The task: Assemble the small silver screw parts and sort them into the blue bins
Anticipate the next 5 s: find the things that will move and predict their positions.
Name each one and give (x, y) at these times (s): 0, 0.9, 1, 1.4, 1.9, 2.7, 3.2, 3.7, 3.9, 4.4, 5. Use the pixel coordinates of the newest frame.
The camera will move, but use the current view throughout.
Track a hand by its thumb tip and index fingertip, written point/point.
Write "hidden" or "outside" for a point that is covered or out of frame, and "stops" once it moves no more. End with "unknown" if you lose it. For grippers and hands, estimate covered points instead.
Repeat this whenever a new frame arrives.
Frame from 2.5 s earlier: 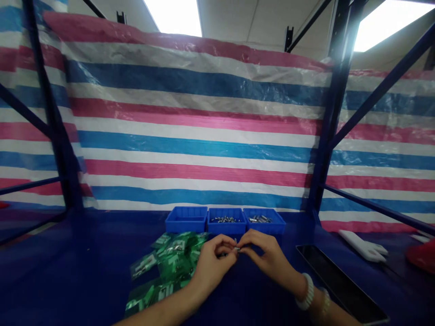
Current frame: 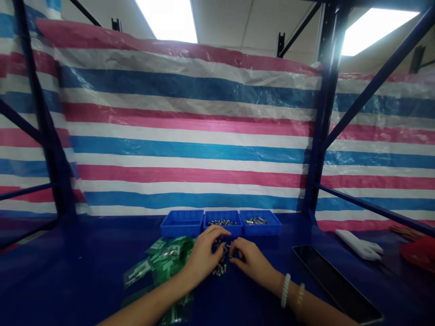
left hand: (220, 245)/(233, 236) (236, 259)/(232, 248) (237, 259)/(232, 249) (233, 251)/(231, 245) (220, 227)/(230, 219) (233, 262)/(234, 252) (232, 251)/(233, 249) (224, 226)/(229, 214) (222, 241)/(227, 230) (232, 264)/(230, 250) (231, 252)/(230, 249)
right hand: (234, 261)/(231, 257) (235, 247)/(237, 252) (235, 246)/(237, 252) (234, 247)/(234, 260) (235, 260)/(231, 257) (234, 251)/(232, 250) (232, 247)/(229, 260) (235, 251)/(225, 242) (237, 251)/(226, 246) (233, 249)/(233, 250) (231, 248)/(228, 260)

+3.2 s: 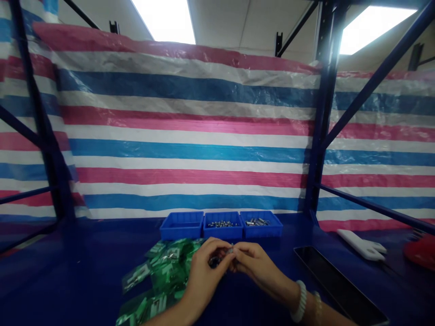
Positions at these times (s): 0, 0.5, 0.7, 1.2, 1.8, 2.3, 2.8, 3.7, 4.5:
left hand: (232, 253)/(233, 252) (225, 228)/(229, 215) (222, 243)/(228, 232) (233, 267)/(230, 252) (231, 255)/(230, 251) (220, 224)/(223, 213) (219, 246)/(222, 234) (232, 261)/(231, 248) (226, 218)/(230, 209)
right hand: (232, 249)/(230, 263) (236, 253)/(225, 244) (238, 253)/(227, 248) (234, 252)/(234, 252) (232, 250)/(229, 263) (237, 255)/(227, 247) (238, 254)/(232, 258) (235, 249)/(232, 245) (238, 245)/(232, 244)

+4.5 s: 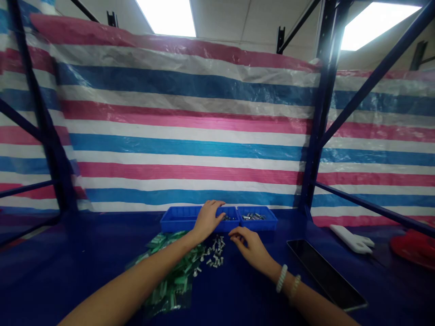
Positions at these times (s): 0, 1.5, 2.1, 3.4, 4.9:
left hand: (224, 212)/(227, 204) (215, 247)/(223, 234) (225, 245)/(226, 242) (228, 251)/(226, 246) unknown
right hand: (234, 237)/(229, 236) (231, 241)/(228, 242) (227, 242)/(227, 253) (227, 245)/(229, 249) (228, 244)/(228, 245)

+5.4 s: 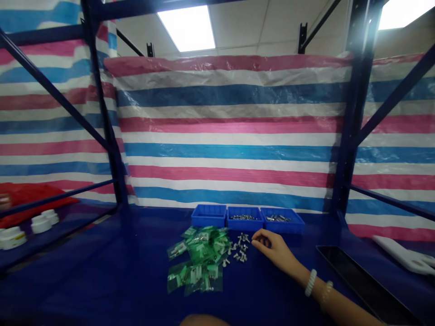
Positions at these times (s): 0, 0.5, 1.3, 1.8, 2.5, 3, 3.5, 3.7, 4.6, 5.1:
small silver screw: hidden hidden hidden hidden hidden (252, 244) (253, 238) (244, 222) hidden hidden
right hand: (252, 241)/(253, 242) (253, 238)/(253, 236) (259, 237)/(254, 239) (253, 233)/(255, 249) (250, 256)/(245, 255) (257, 246)/(252, 246) (256, 237)/(257, 246) (255, 236)/(255, 246) (247, 265)/(247, 261) (254, 240)/(256, 239)

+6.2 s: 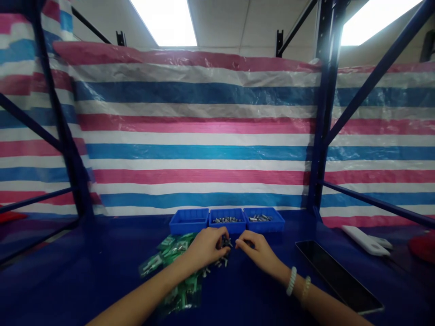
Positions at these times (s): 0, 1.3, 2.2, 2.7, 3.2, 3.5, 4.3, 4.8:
left hand: (229, 248)/(229, 241) (234, 249)/(231, 242) (224, 220)/(225, 214) (230, 242)/(230, 241) (236, 246)/(233, 245) (233, 248)/(236, 248) (227, 219)/(234, 210) (224, 262)/(227, 261)
right hand: (236, 240)/(237, 249) (241, 246)/(238, 249) (228, 272)/(216, 266) (235, 249)/(230, 248) (238, 247)/(230, 243) (237, 250)/(237, 253) (237, 237)/(237, 248) (237, 238)/(237, 249)

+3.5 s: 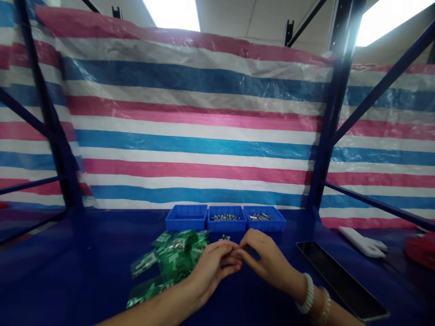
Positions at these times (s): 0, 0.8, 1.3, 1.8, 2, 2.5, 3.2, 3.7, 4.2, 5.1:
small silver screw: hidden hidden hidden hidden hidden hidden hidden (237, 247) (234, 251) (233, 211)
left hand: (235, 247)/(237, 248) (228, 216)/(235, 207) (223, 261)/(226, 259) (236, 256)/(234, 255) (234, 258)/(237, 252) (238, 252)/(235, 249) (222, 274)/(226, 266) (237, 253)/(236, 248) (235, 254)/(234, 244) (231, 216)/(235, 211)
right hand: (239, 250)/(239, 253) (238, 236)/(238, 247) (239, 236)/(238, 247) (238, 257)/(230, 254) (239, 253)/(234, 253) (237, 245)/(239, 259) (238, 238)/(236, 249) (240, 242)/(237, 238) (238, 249)/(235, 251) (236, 238)/(231, 252)

